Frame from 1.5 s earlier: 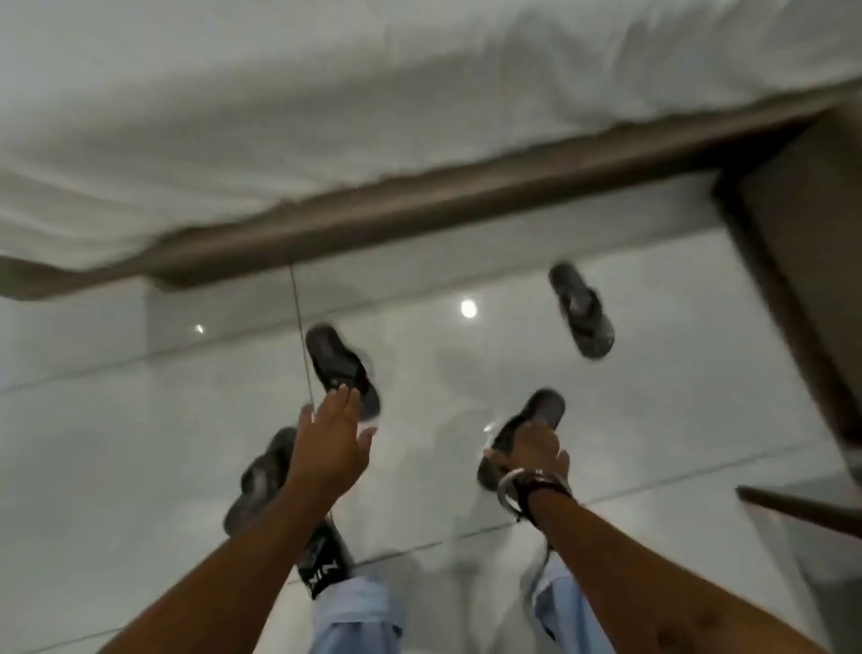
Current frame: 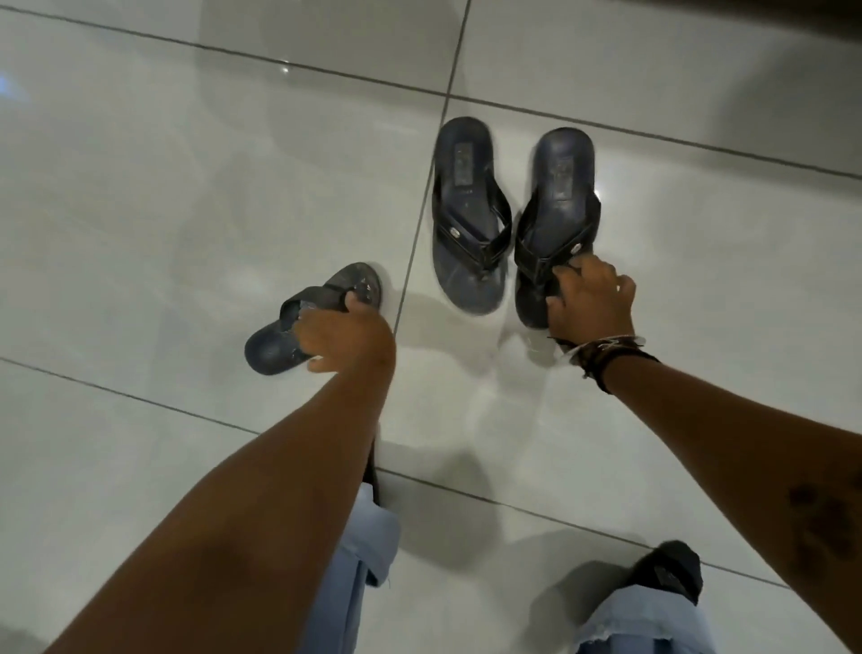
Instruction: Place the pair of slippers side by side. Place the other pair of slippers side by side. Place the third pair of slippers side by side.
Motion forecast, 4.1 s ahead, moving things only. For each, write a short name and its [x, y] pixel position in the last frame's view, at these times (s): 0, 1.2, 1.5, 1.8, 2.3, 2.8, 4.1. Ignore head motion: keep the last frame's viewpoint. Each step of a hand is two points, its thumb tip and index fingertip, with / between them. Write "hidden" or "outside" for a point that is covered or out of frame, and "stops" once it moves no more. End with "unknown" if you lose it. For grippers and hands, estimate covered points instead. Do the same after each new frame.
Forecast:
dark flip-flop with heel label: [470, 216] [470, 216] [470, 216] [470, 216] [476, 224] [412, 218] [387, 206]
dark flip-flop with heel label: [556, 227] [561, 233] [561, 233] [561, 233] [561, 233] [478, 259] [445, 228]
gray patterned flip-flop: [312, 318] [721, 299] [725, 307] [714, 304] stops
gray patterned flip-flop: hidden outside [807, 311] [810, 317] [795, 321] [795, 321] [805, 315]
left hand: [350, 295]/[310, 313] [731, 332]/[712, 333] [734, 340]/[723, 338] [721, 302]/[706, 287] [523, 249]/[508, 243] [443, 248]/[434, 249] [595, 284]/[573, 221]
right hand: [559, 299]/[562, 276] outside [783, 348]/[776, 345] [790, 349]/[784, 331] [607, 300]/[622, 267] [599, 300]/[631, 254] [735, 303]/[779, 300]

